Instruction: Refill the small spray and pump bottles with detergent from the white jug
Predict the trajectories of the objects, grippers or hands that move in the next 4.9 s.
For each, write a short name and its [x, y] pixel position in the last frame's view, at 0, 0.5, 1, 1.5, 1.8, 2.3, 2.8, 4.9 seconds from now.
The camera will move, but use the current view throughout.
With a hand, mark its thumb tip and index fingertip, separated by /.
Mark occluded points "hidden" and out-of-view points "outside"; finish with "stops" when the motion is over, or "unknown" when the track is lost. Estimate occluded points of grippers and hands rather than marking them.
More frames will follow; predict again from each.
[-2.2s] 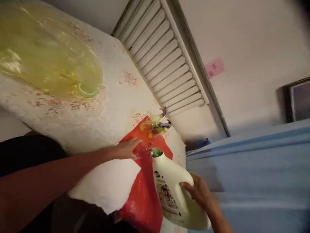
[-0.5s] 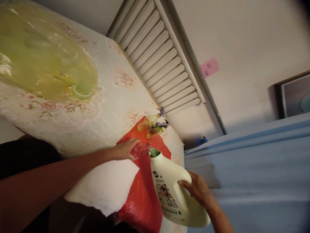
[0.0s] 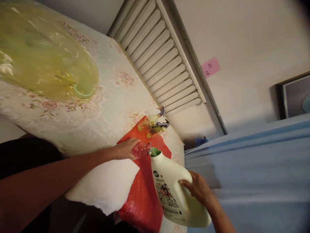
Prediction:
white detergent jug: [177, 190] [177, 189] [177, 189] [178, 189] [178, 190] [178, 189] [178, 190] [172, 168]
pink clear bottle: [140, 150] [140, 150] [140, 150] [140, 150] [140, 150] [140, 151] [140, 150] [139, 144]
left hand: [134, 157]/[141, 143] [134, 157]/[141, 143] [135, 157]/[142, 143] [135, 157]/[142, 143] [136, 157]/[142, 144] [136, 157]/[142, 145] [136, 157]/[142, 145] [138, 151]/[141, 138]
right hand: [180, 179]/[181, 180] [180, 179]/[181, 180] [181, 178]/[181, 180] [181, 179]/[182, 179] [181, 179]/[182, 181] [181, 179]/[183, 180] [181, 179]/[183, 180] [180, 175]/[180, 170]

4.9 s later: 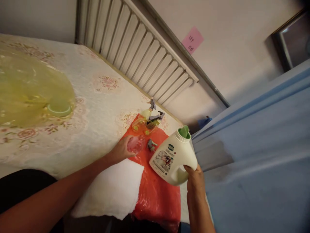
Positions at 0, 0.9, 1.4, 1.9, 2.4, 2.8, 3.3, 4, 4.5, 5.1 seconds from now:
white detergent jug: [174, 159] [146, 139] [144, 138] stops
pink clear bottle: [135, 144] [117, 127] [109, 136] [145, 178] [152, 181] [156, 183] stops
grey spray head with green collar: [152, 145] hidden hidden hidden [159, 145] [193, 155] [211, 171] [176, 172] [175, 175] [174, 177]
left hand: [135, 152]/[135, 138] [120, 136]/[112, 120] [114, 146]/[104, 129] [148, 187]/[143, 165] unknown
right hand: [184, 163]/[184, 158] [155, 147]/[158, 141] [156, 148]/[159, 140] [157, 154]/[158, 150] [159, 150]/[158, 145] [192, 161]/[189, 156] [206, 178]/[202, 170] [174, 182]/[172, 173] [171, 184]/[168, 176] [170, 185]/[169, 178]

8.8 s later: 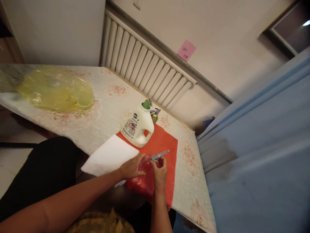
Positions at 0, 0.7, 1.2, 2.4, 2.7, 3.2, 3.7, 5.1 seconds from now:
pink clear bottle: [145, 163] [145, 163] [145, 163] [145, 163] [145, 163] [145, 164] [146, 165] [177, 150]
grey spray head with green collar: [159, 155] [159, 155] [160, 155] [159, 155] [160, 156] [159, 155] [159, 156] [192, 145]
left hand: [143, 174]/[147, 156] [143, 174]/[146, 156] [143, 174]/[146, 156] [143, 174]/[147, 156] [143, 174]/[147, 156] [143, 174]/[147, 155] [140, 173]/[144, 155] [129, 153]/[131, 151]
right hand: [152, 159]/[156, 157] [153, 160]/[156, 157] [152, 160]/[156, 157] [154, 160]/[155, 157] [152, 160]/[155, 158] [152, 160]/[155, 158] [144, 167]/[157, 158] [178, 148]/[184, 148]

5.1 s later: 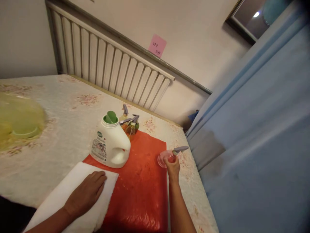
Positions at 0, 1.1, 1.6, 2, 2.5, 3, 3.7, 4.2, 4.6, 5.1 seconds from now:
pink clear bottle: [166, 159] [166, 142] stops
grey spray head with green collar: [180, 150] [173, 134] stops
yellow clear bottle: [130, 132] [130, 132] [130, 132] [133, 134] [136, 136] [137, 171] [119, 204] [120, 212] [120, 217] [111, 214]
grey spray head with pale yellow collar: [134, 120] [134, 120] [134, 120] [138, 122] [144, 123] [154, 153] [146, 174] [146, 195] [155, 196] [175, 199]
left hand: [103, 183]/[107, 179] [100, 188]/[105, 180] [101, 186]/[107, 179] [101, 184]/[107, 179] [100, 184]/[106, 179] [101, 183]/[106, 182] [122, 201]/[121, 177] [116, 213]/[122, 187] [116, 218]/[122, 190] [114, 213]/[115, 186]
right hand: [165, 157]/[172, 154] [163, 140]/[170, 139] [144, 140]/[148, 136] unknown

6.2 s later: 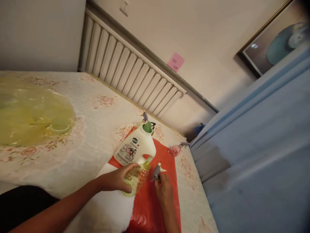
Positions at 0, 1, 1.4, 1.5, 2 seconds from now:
white detergent jug: [136, 146] [136, 147] [131, 143] [129, 143] [158, 125]
yellow clear bottle: [136, 179] [121, 173] [121, 180] [119, 182] [122, 173]
grey spray head with pale yellow collar: [157, 172] [144, 177] stops
left hand: [129, 192]/[139, 166] [111, 184]/[131, 164] [108, 195]/[130, 173] [107, 196]/[131, 173] [114, 184]/[131, 165]
right hand: [157, 180]/[156, 178] [145, 156]/[145, 154] [139, 149]/[142, 151] [138, 146]/[141, 147] [167, 135]/[172, 135]

